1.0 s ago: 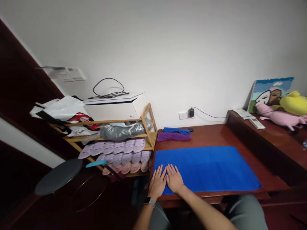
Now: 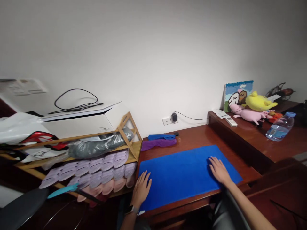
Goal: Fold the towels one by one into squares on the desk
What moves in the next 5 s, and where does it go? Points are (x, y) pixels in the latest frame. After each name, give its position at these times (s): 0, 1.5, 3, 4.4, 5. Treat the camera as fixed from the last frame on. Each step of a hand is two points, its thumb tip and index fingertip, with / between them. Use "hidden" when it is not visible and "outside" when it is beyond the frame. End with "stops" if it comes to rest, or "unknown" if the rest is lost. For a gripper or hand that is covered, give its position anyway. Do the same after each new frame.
left hand: (150, 179)/(150, 172) (151, 167)/(150, 160) stops
right hand: (209, 165)/(208, 159) (212, 151)/(212, 146) stops

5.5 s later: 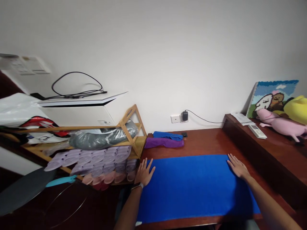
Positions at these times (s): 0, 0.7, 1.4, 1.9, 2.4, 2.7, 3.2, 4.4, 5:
large blue towel: (194, 187) (194, 187) (194, 187) (191, 180) (191, 179) (191, 187) (179, 198) (155, 195) (140, 215)
right hand: (228, 161)/(228, 155) (231, 159)/(229, 155) (231, 157)/(229, 154) (232, 157)/(230, 153) (232, 157)/(227, 153) (232, 156)/(228, 154) (200, 145)/(197, 145) (141, 168)/(140, 170) (156, 153)/(156, 149)

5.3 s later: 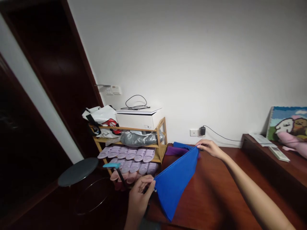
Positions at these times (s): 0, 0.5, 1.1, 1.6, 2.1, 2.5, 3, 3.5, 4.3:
large blue towel: (177, 181) (230, 178) (207, 194) (199, 192) stops
left hand: (155, 181)/(152, 183) (226, 197)/(226, 202) (183, 209)/(184, 208) (172, 207)/(175, 207) (171, 209)/(174, 208) (173, 204)/(176, 201) (213, 176)/(211, 170) (184, 171)/(181, 164) (187, 171)/(186, 163)
right hand: (198, 146)/(196, 147) (242, 142)/(239, 140) (188, 176)/(185, 172) (220, 198)/(220, 187) (214, 178)/(215, 171) (211, 175)/(214, 169) stops

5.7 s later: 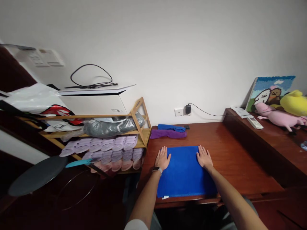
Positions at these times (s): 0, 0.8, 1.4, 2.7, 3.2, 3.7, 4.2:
right hand: (197, 152)/(199, 146) (199, 151)/(200, 145) (197, 163)/(198, 155) (201, 169)/(200, 160) (200, 167)/(201, 159) (199, 174)/(200, 164) (199, 174)/(199, 164)

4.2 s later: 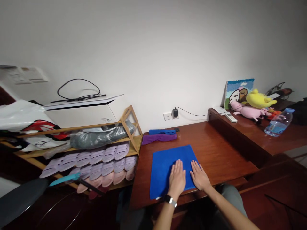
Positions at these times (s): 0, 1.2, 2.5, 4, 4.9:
left hand: (183, 171)/(181, 162) (154, 189)/(154, 178) (172, 165)/(172, 157) (188, 159)/(185, 153) (155, 168)/(152, 161)
right hand: (190, 172)/(190, 163) (190, 172)/(191, 163) (185, 154)/(186, 148) (185, 154)/(186, 148) (188, 166)/(189, 158)

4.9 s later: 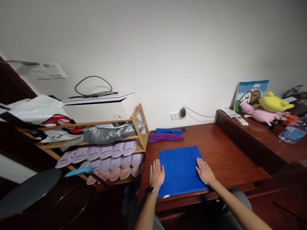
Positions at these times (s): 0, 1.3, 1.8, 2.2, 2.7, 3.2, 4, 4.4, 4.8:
large blue towel: (181, 171) (181, 171) (181, 171) (181, 171) (181, 171) (181, 171) (181, 171) (200, 165) (201, 164)
left hand: (162, 167)/(159, 159) (166, 179)/(159, 170) (166, 179)/(160, 170) (165, 179)/(160, 169) (194, 178)/(193, 166) (167, 188)/(162, 176) (166, 203)/(168, 188) (173, 181)/(173, 172) (154, 167)/(154, 162)
right hand: (196, 167)/(196, 159) (196, 168)/(196, 159) (198, 182)/(199, 170) (198, 181)/(199, 168) (200, 182)/(199, 170) (199, 182)/(200, 170) (207, 191)/(203, 178) (217, 175)/(215, 169) (191, 167)/(194, 158)

